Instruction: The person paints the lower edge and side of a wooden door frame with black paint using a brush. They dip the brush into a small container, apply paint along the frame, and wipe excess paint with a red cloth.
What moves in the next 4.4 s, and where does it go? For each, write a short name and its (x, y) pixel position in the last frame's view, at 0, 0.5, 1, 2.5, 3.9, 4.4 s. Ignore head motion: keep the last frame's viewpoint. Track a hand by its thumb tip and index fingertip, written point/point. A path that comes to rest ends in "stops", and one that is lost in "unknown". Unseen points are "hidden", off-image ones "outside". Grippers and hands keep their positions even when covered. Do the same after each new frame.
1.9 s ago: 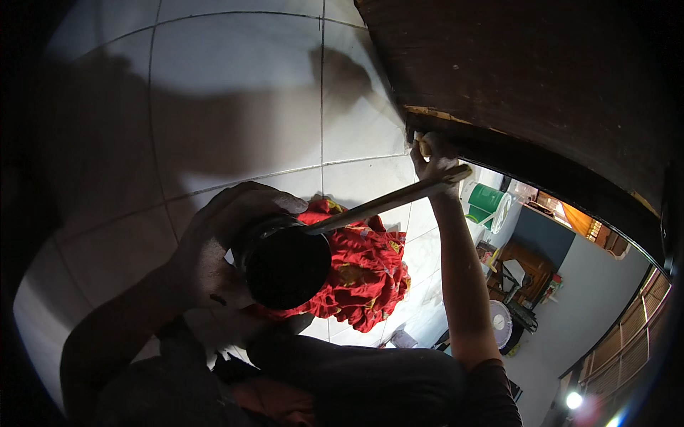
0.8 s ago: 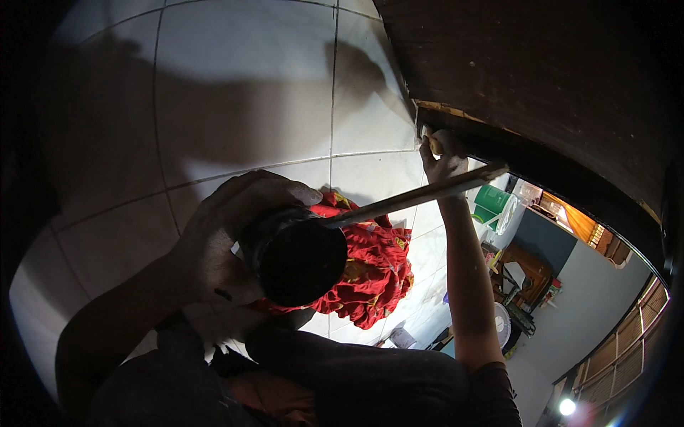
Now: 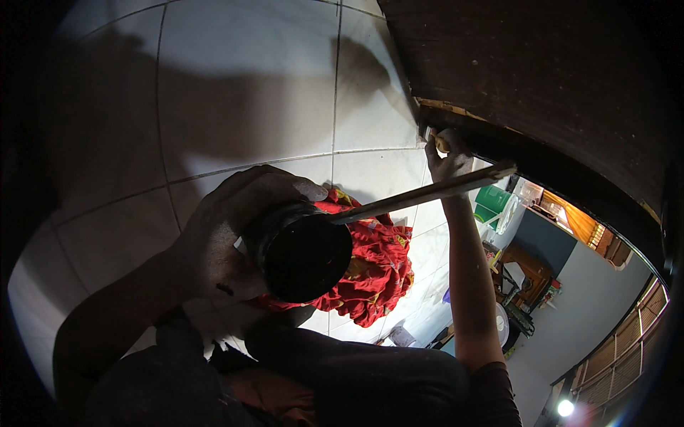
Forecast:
left hand: (300, 264)/(312, 195) (294, 238)/(311, 202) (296, 267)/(311, 196) (296, 279)/(312, 199) (296, 246)/(310, 208) (301, 255)/(317, 203)

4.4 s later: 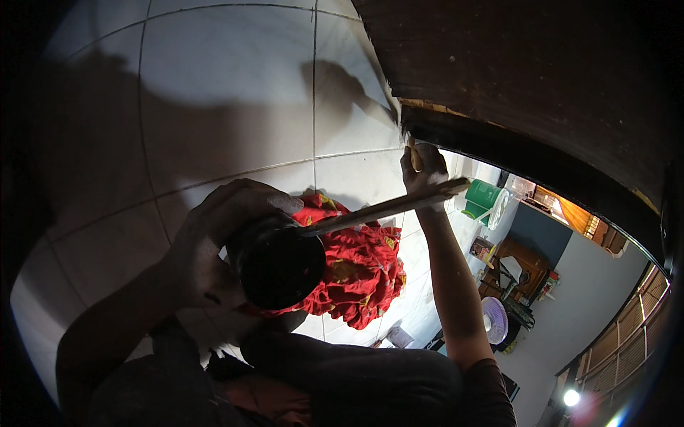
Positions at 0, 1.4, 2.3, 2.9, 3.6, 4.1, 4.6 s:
paintbrush with yellow handle: (413, 149) (410, 150) (408, 148) (411, 144) (425, 145) (427, 151) (421, 140)
left hand: (279, 261)/(291, 210) (279, 270)/(289, 212) (283, 276)/(296, 213) (281, 284)/(291, 212) (280, 294)/(289, 208) (277, 308)/(288, 219) (281, 295)/(293, 211)
right hand: (408, 151)/(414, 147) (405, 155)/(413, 157) (404, 150)/(408, 146) (408, 147)/(411, 140) (421, 144)/(425, 140) (422, 149)/(428, 137) (413, 139)/(419, 140)

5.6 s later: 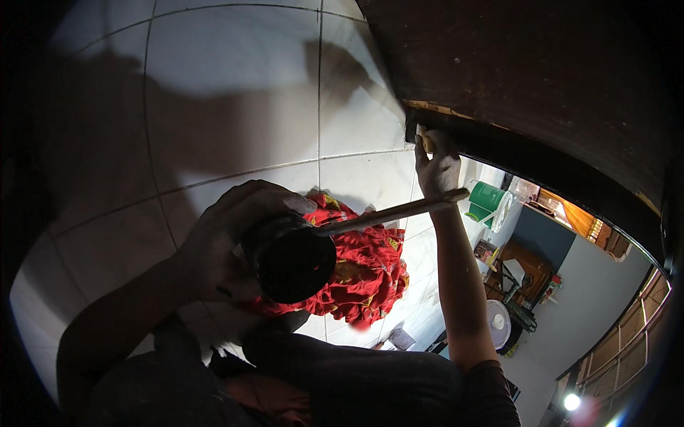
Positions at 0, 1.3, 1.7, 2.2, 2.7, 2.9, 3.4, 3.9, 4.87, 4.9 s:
paintbrush with yellow handle: (424, 139) (411, 217) (393, 173) (407, 161) (409, 157) (402, 172) (407, 171) (409, 170) (417, 171) (416, 171)
black paint can with stir stick: (291, 259) (469, 287) (624, 294) (633, 222) (601, 180) (605, 197) (581, 167) (570, 186) (569, 207) (569, 207)
left hand: (285, 312)/(296, 206) (388, 324)/(515, 157) (539, 344)/(646, 177) (556, 308)/(637, 80) (530, 264)/(605, 64) (537, 275)/(613, 73) (493, 251)/(588, 56) (492, 260)/(586, 76) (489, 279)/(592, 91) (489, 279)/(593, 92)
right hand: (419, 138)/(425, 136) (420, 227)/(412, 223) (396, 178)/(390, 171) (408, 169)/(404, 159) (407, 164)/(404, 156) (402, 178)/(398, 168) (406, 179)/(403, 168) (409, 177)/(405, 167) (415, 182)/(412, 172) (413, 181)/(411, 172)

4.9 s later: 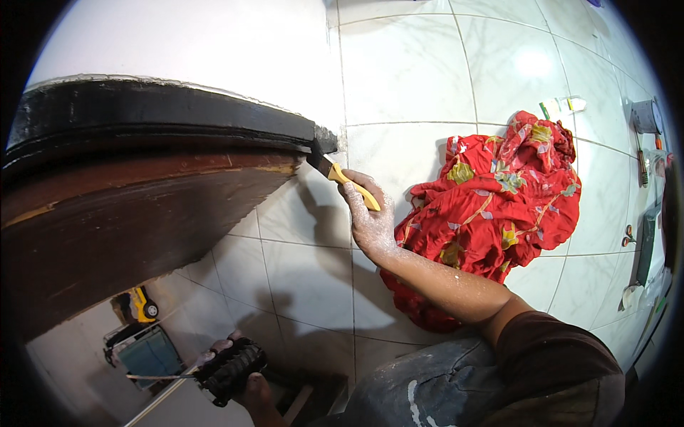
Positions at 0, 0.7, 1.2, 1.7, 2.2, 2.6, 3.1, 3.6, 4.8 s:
paintbrush with yellow handle: (341, 177) (341, 176) (349, 163) (362, 147) (360, 127) (360, 130) (358, 129) (359, 133) (480, 146)
red floral cloth: (487, 213) (487, 213) (487, 213) (487, 213) (487, 213) (487, 213) (487, 213) (487, 213) (502, 184)
right hand: (350, 184)/(348, 175) (347, 183)/(343, 174) (353, 171)/(350, 162) (366, 148)/(363, 145) (359, 127)/(358, 124) (361, 130)/(358, 131) (358, 128)/(356, 127) (360, 132)/(357, 131) (495, 128)/(485, 130)

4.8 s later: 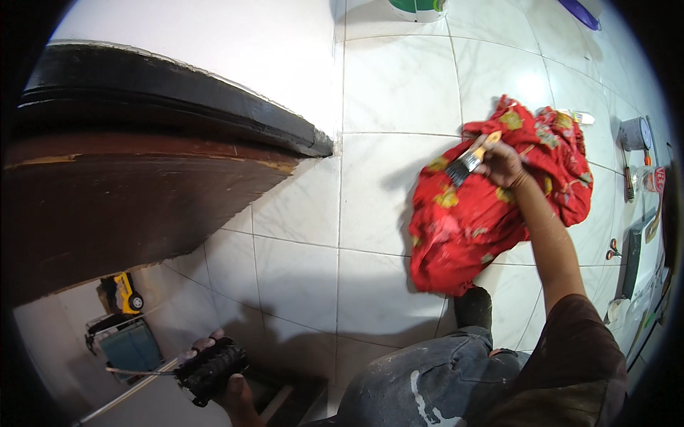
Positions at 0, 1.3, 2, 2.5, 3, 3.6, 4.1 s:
paintbrush with yellow handle: (472, 159) (536, 70) (407, 14) (385, 117) (368, 147) (361, 148) (357, 148)
black paint can with stir stick: (212, 370) (406, 191) (418, 194) (364, 236) (352, 239) (351, 244) (352, 247)
red floral cloth: (492, 197) (532, 166) stops
left hand: (239, 379)/(189, 349) (433, 219)/(418, 176) (423, 206)/(423, 174) (385, 242)/(372, 213) (379, 252)/(353, 217) (365, 243)/(348, 212) (365, 244)/(347, 213)
right hand: (487, 142)/(478, 144) (561, 49)/(548, 50) outside (390, 105)/(389, 112) (367, 148)/(368, 146) (359, 149)/(358, 147) (358, 147)/(358, 146)

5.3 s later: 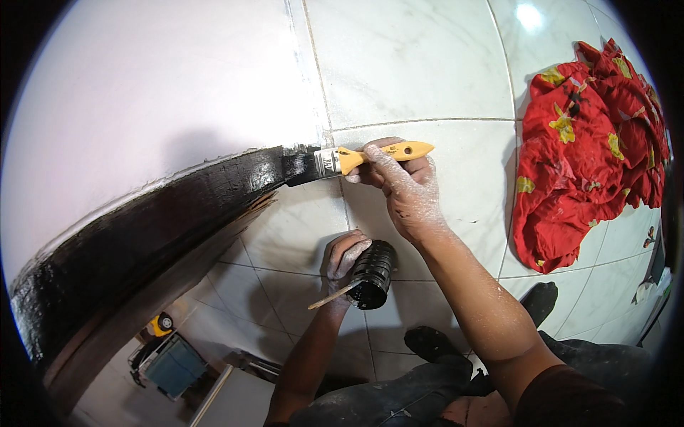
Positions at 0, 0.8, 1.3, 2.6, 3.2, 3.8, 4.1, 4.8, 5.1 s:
paintbrush with yellow handle: (355, 159) (382, 153) (351, 156) (357, 153) (357, 149) (363, 149) (365, 146) (373, 143) (375, 143)
right hand: (370, 149)/(364, 150) (386, 149)/(387, 147) (344, 159)/(346, 152) (380, 142)/(372, 141) (374, 141)/(368, 140) (377, 139)/(373, 139) (378, 137)/(375, 140) (377, 137)/(379, 143) (378, 138)/(381, 141)

